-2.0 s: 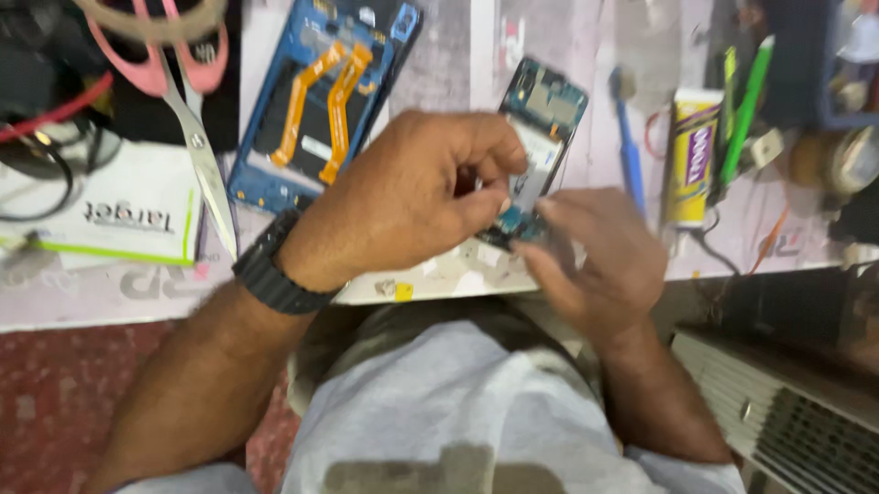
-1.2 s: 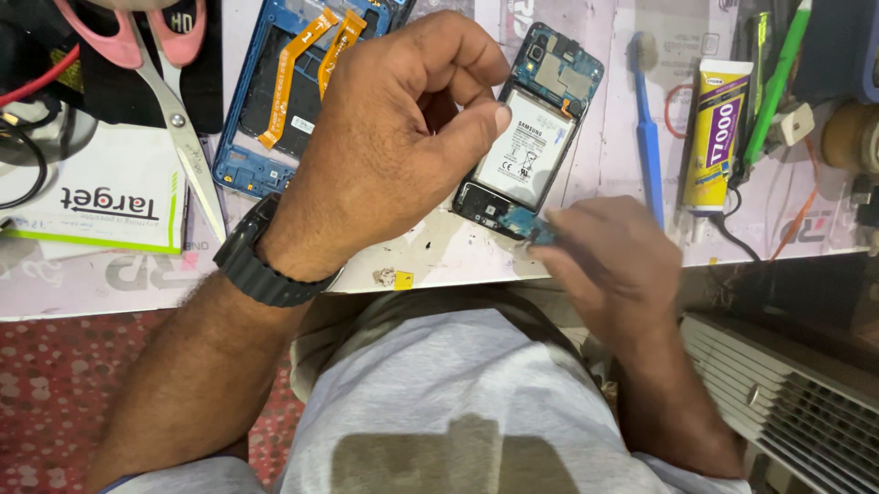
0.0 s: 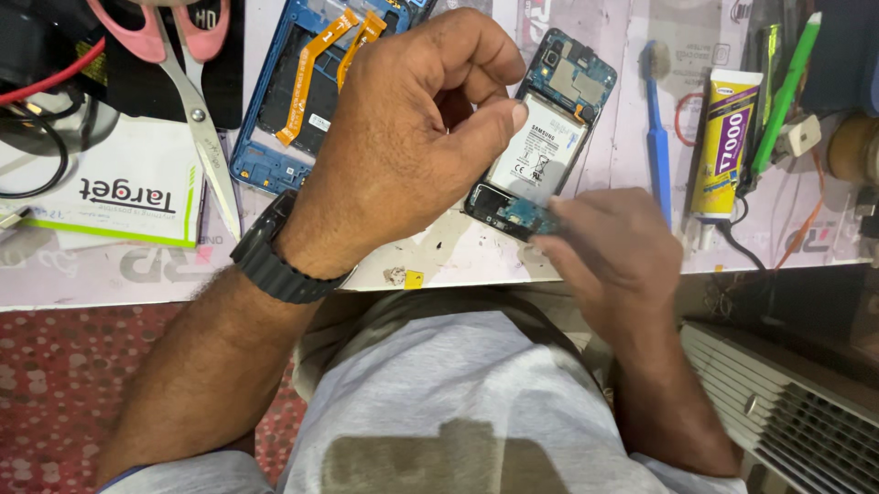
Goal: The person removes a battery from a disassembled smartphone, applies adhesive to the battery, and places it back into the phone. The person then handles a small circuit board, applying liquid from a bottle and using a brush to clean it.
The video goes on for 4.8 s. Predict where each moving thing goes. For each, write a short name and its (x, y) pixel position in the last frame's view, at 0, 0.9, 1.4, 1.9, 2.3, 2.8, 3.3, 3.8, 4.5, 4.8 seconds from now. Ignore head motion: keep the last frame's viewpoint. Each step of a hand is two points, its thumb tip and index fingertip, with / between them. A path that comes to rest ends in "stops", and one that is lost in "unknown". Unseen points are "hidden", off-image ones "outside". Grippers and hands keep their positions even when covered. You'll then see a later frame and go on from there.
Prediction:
small blue circuit board: (532, 217) (603, 194) (559, 220) (527, 216) stops
right hand: (539, 243)/(561, 202) (644, 214)/(610, 234) (563, 246)/(587, 209) (531, 245)/(553, 205) stops

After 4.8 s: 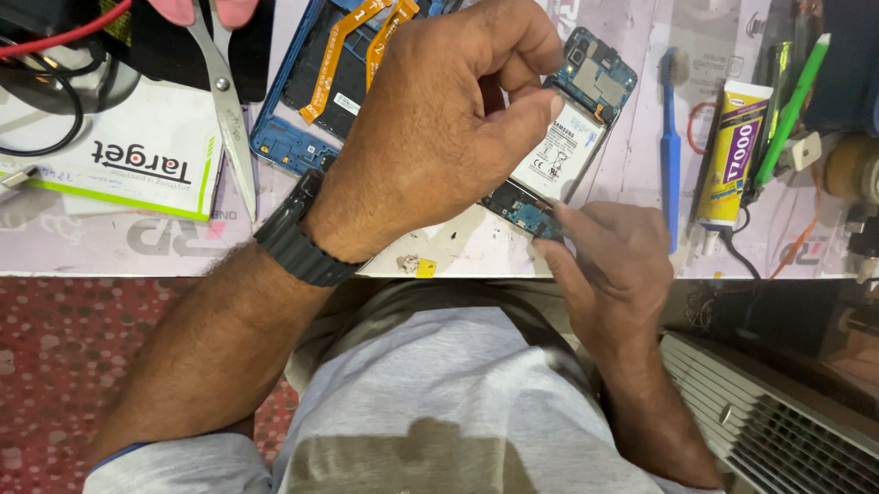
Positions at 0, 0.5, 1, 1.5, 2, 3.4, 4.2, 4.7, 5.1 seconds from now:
small blue circuit board: (537, 221) (536, 220) (533, 221) (534, 221) (539, 218) (535, 219) (615, 227) (597, 234) (597, 231)
left hand: (553, 97)/(549, 77) (553, 100)/(552, 75) (550, 103)/(543, 78) (549, 105)/(540, 78) (540, 150)/(545, 137) (527, 116)/(518, 102) (571, 195)/(597, 175) (564, 207)/(595, 160) (564, 206)/(601, 143)
right hand: (538, 246)/(561, 208) (536, 246)/(559, 207) (539, 248)/(561, 209) (538, 250)/(560, 211) (540, 245)/(562, 207) (538, 247)/(562, 208) (602, 250)/(657, 220) (587, 255)/(643, 227) (588, 252)/(643, 228)

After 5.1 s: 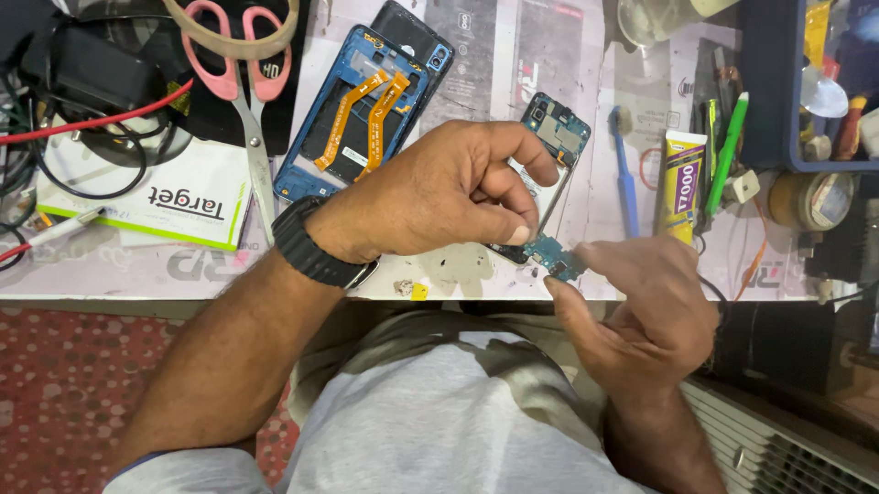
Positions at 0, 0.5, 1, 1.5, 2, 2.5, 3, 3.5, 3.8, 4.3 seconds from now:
small blue circuit board: (555, 257) (555, 256) (553, 256) (549, 253) (549, 251) (548, 249) (551, 246) (551, 231) (554, 229) (560, 233)
left hand: (525, 236)/(550, 188) (522, 235)/(551, 181) (522, 232)/(550, 177) (518, 228)/(548, 175) (517, 227)/(546, 174) (516, 225)/(545, 176) (519, 227)/(549, 213) (526, 217)/(544, 211) (532, 219)/(553, 207) (529, 224)/(551, 206)
right hand: (551, 276)/(588, 251) (551, 273)/(590, 250) (550, 271)/(588, 249) (545, 273)/(580, 247) (545, 270)/(581, 245) (548, 266)/(584, 243) (547, 263)/(583, 240) (574, 248)/(554, 249) (585, 247)/(559, 249) (609, 242)/(562, 245)

